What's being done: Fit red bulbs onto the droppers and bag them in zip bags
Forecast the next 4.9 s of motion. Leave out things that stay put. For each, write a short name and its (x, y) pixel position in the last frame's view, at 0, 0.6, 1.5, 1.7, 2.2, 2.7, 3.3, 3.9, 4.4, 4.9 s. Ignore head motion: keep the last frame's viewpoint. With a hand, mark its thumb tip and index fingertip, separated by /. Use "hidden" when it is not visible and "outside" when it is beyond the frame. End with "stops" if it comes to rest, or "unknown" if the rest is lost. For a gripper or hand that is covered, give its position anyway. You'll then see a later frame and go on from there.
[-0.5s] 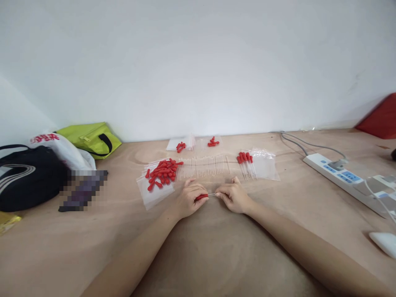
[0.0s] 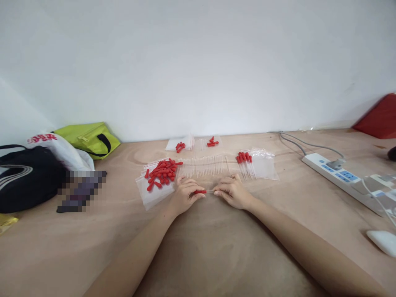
red rubber bulb: (200, 192) (234, 159) stops
clear glass dropper tube: (212, 191) (237, 166) hidden hidden (240, 169) stops
red rubber bulb: (179, 163) (179, 163) (180, 163) (181, 162) (196, 182) (201, 186) (201, 187) (204, 191) stops
clear glass dropper tube: hidden hidden hidden (221, 167) (213, 179) (211, 183) (211, 184) (211, 188) (211, 189) (211, 191)
left hand: (206, 194)/(205, 193) (202, 193)/(202, 189) (182, 165)/(183, 164) (182, 163)/(183, 164) (200, 186)/(201, 185) (201, 187)/(205, 184) (201, 187)/(204, 185) (203, 190)/(208, 191) (204, 191)/(207, 191) (205, 192)/(210, 191)
right hand: (216, 191)/(214, 194) (239, 167)/(238, 165) (229, 161)/(232, 164) (227, 172)/(228, 174) (225, 182)/(215, 176) (221, 183)/(215, 183) (219, 184)/(215, 184) (219, 185)/(212, 186) (218, 188)/(214, 190) (214, 190)/(211, 192)

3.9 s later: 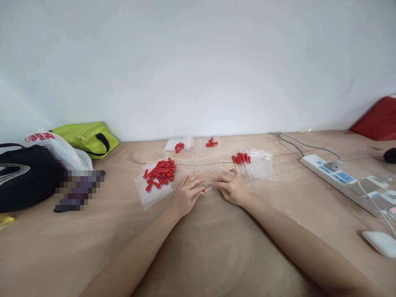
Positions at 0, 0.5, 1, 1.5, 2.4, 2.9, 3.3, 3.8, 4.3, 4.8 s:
red rubber bulb: (202, 191) (201, 191) (202, 192) (211, 171) hidden hidden (237, 158) stops
clear glass dropper tube: (210, 188) (209, 189) (210, 191) (220, 173) hidden hidden hidden hidden hidden hidden
red rubber bulb: hidden hidden hidden hidden hidden hidden (160, 167) (187, 174) (200, 192) (201, 190)
clear glass dropper tube: hidden hidden hidden hidden hidden (220, 166) (215, 184) (214, 186) stops
left hand: (201, 191)/(206, 192) (203, 191)/(205, 192) (204, 192)/(208, 192) (203, 192)/(206, 181) (207, 200)/(211, 190) (202, 193)/(206, 189) (165, 171)/(168, 171) (188, 177)/(189, 169) (204, 194)/(205, 190) (204, 190)/(205, 191)
right hand: (217, 186)/(211, 186) (217, 189)/(212, 191) (212, 191)/(209, 193) (225, 175)/(224, 177) (223, 164)/(224, 162) (222, 166)/(220, 161) (222, 186)/(217, 184) (219, 187)/(217, 188) stops

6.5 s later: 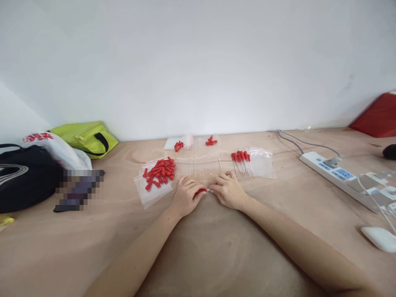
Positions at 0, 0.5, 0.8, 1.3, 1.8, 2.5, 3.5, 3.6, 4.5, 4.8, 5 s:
red rubber bulb: (201, 191) (243, 158) hidden hidden hidden hidden hidden hidden hidden hidden hidden
red rubber bulb: hidden hidden hidden hidden (172, 169) (193, 175) (200, 187) (201, 187) (203, 192) stops
clear glass dropper tube: hidden hidden hidden hidden (223, 169) (216, 178) (212, 185) (212, 185) (211, 190) stops
left hand: (205, 192)/(205, 191) (203, 192)/(206, 190) (203, 192)/(206, 190) (204, 192)/(207, 190) (180, 172)/(179, 171) (191, 176)/(194, 175) (201, 188)/(202, 187) (201, 188)/(204, 185) (203, 192)/(206, 195) stops
right hand: (212, 190)/(211, 191) (242, 160)/(243, 161) (238, 161)/(237, 162) (222, 165)/(222, 162) (231, 177)/(226, 173) (225, 180)/(220, 181) (216, 184)/(216, 186) (216, 184)/(216, 186) (213, 187)/(214, 189) stops

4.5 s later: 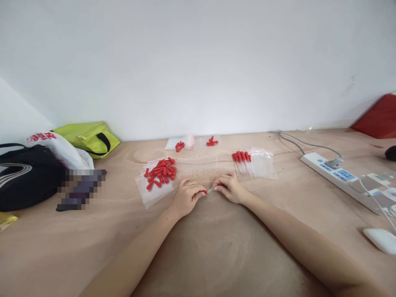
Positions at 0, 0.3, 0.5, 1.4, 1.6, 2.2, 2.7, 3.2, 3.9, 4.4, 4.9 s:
red rubber bulb: (204, 192) (203, 191) (202, 191) (200, 189) (207, 172) (231, 156) stops
clear glass dropper tube: (212, 190) (211, 189) (211, 189) (210, 189) (217, 177) hidden hidden (235, 167) stops
red rubber bulb: hidden hidden hidden hidden hidden hidden (173, 172) (178, 168) (199, 186) (199, 187) (201, 190)
clear glass dropper tube: hidden hidden hidden hidden hidden hidden hidden (213, 168) (210, 185) (210, 187) (209, 189)
left hand: (204, 192)/(207, 195) (204, 191)/(206, 193) (204, 191)/(205, 194) (203, 188)/(205, 189) (200, 187)/(200, 175) (202, 190)/(205, 187) (177, 172)/(175, 170) (182, 167)/(183, 167) (200, 187)/(201, 186) (200, 188)/(203, 188) (200, 190)/(204, 193)
right hand: (214, 187)/(215, 190) (215, 186)/(215, 189) (215, 186)/(214, 189) (211, 189)/(211, 191) (220, 178)/(220, 181) (232, 162)/(232, 162) (218, 163)/(220, 167) (219, 173)/(220, 175) (219, 187)/(215, 188) (218, 187)/(214, 188) (218, 185)/(212, 188)

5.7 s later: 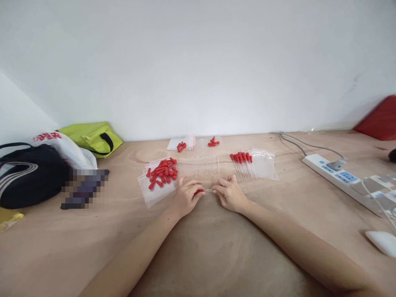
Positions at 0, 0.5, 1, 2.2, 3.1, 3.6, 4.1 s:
red rubber bulb: (200, 191) (201, 190) (202, 192) (228, 158) stops
clear glass dropper tube: (210, 191) (211, 189) (211, 192) (232, 166) stops
red rubber bulb: hidden hidden hidden hidden (172, 173) (173, 164) (189, 196)
left hand: (204, 192)/(204, 194) (205, 192)/(204, 191) (205, 192)/(206, 194) (201, 192)/(203, 188) (177, 173)/(172, 173) (176, 168)/(175, 172) (197, 196)/(198, 183)
right hand: (215, 190)/(212, 192) (215, 189)/(213, 191) (213, 190)/(213, 194) (234, 164)/(235, 164) (232, 163)/(231, 161) (229, 183)/(225, 179) (224, 184)/(223, 185)

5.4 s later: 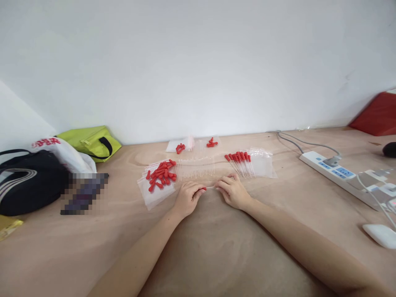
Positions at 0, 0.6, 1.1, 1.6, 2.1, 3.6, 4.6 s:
red rubber bulb: (203, 189) (204, 192) (203, 196) (219, 160) (229, 155) stops
clear glass dropper tube: (212, 187) (211, 190) (212, 194) (226, 167) hidden hidden (234, 166)
red rubber bulb: hidden hidden hidden hidden hidden (170, 176) (200, 188)
clear glass dropper tube: hidden hidden hidden hidden hidden (213, 163) (214, 186)
left hand: (205, 189)/(207, 191) (207, 192)/(206, 195) (208, 195)/(207, 197) (199, 188)/(200, 180) (201, 192)/(203, 190) (170, 175)/(169, 177) (202, 189)/(202, 188)
right hand: (219, 187)/(215, 189) (219, 189)/(214, 191) (214, 192)/(213, 196) (226, 170)/(226, 173) (232, 160)/(233, 164) (216, 166)/(216, 162) (223, 187)/(219, 188)

